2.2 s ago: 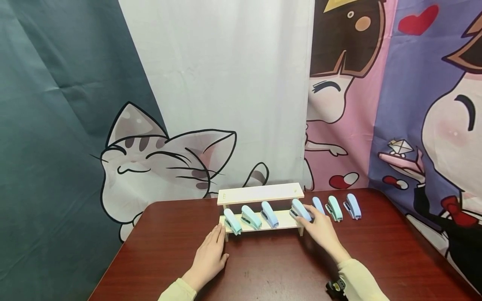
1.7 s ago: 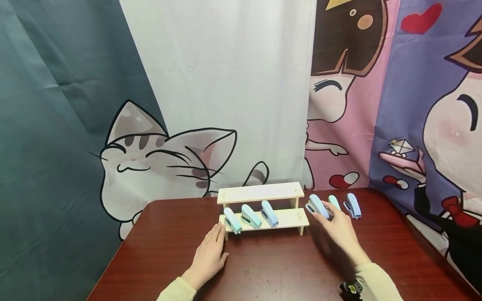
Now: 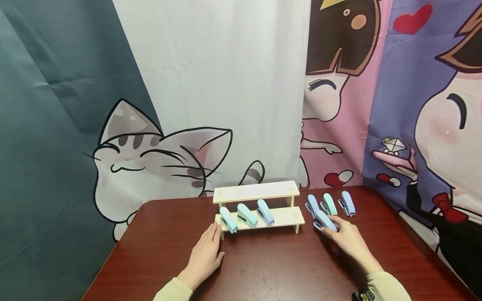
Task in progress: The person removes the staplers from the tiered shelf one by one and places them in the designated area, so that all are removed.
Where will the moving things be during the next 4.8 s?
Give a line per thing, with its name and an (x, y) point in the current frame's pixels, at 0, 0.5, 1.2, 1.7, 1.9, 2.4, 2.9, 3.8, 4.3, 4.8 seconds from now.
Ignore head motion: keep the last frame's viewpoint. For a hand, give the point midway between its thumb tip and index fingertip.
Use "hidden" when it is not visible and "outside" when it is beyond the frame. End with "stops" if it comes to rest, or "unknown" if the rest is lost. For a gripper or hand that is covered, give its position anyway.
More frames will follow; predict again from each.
light blue stapler: (324, 221) (322, 227) (318, 231) stops
right hand: (325, 224) (323, 229) (320, 243) (319, 240) (319, 241) (318, 226) (306, 215) (278, 208) (269, 208) (264, 209)

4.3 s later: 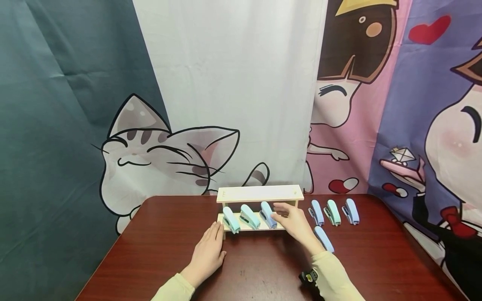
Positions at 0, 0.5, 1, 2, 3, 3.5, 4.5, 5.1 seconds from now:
light blue stapler: (267, 215) (268, 214) (267, 213) (267, 213) (267, 214) (274, 211) (313, 208) (332, 214)
right hand: (272, 211) (267, 211) (267, 211) (267, 215) (267, 216) (274, 211) (315, 209) (332, 216)

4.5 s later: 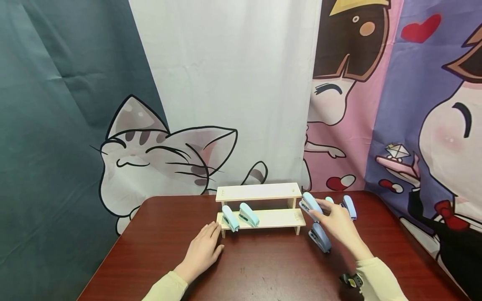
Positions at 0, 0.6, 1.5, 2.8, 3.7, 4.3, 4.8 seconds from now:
light blue stapler: (310, 205) (329, 211) (338, 227) (339, 237) stops
right hand: (313, 206) (330, 213) (340, 229) (341, 237) (337, 230) (323, 217) (301, 210)

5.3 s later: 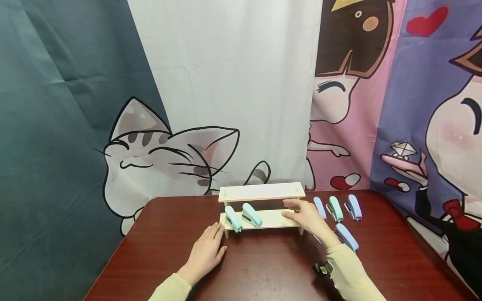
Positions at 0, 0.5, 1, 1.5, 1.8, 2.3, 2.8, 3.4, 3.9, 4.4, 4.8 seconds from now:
mint green stapler: (252, 215) (252, 215) (252, 215) (252, 215) (251, 214) (251, 214) (261, 210) (285, 203) (314, 197) (341, 200) (350, 207)
right hand: (283, 209) (269, 213) (259, 215) (252, 217) (250, 217) (251, 216) (260, 212) (286, 203) (317, 199) (343, 202) (353, 211)

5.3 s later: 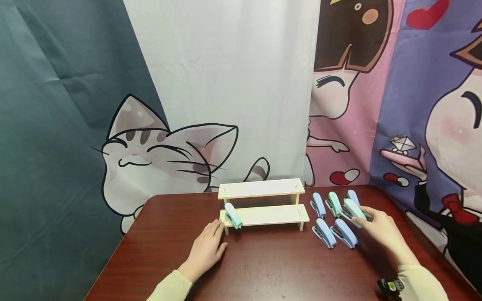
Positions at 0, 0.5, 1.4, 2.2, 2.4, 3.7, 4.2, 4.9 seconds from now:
mint green stapler: (353, 212) (356, 219) (357, 223) (358, 225) (358, 226) (359, 229) stops
right hand: (356, 214) (358, 221) (360, 225) (360, 229) (360, 229) (338, 211) (305, 211) (267, 213)

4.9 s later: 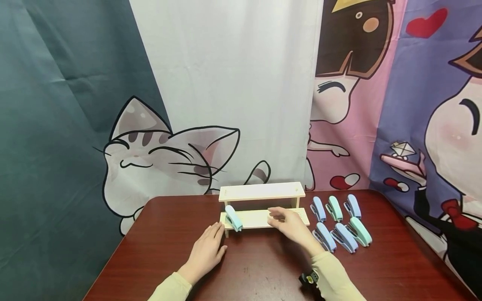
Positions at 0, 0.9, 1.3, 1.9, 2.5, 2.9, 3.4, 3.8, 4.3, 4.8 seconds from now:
mint green stapler: (233, 218) (233, 218) (234, 218) (234, 217) (234, 217) (238, 213) (255, 206) (276, 199) (303, 193) (328, 194)
right hand: (268, 216) (243, 221) (237, 221) (232, 220) (235, 221) (239, 217) (257, 208) (279, 201) (308, 195) (333, 196)

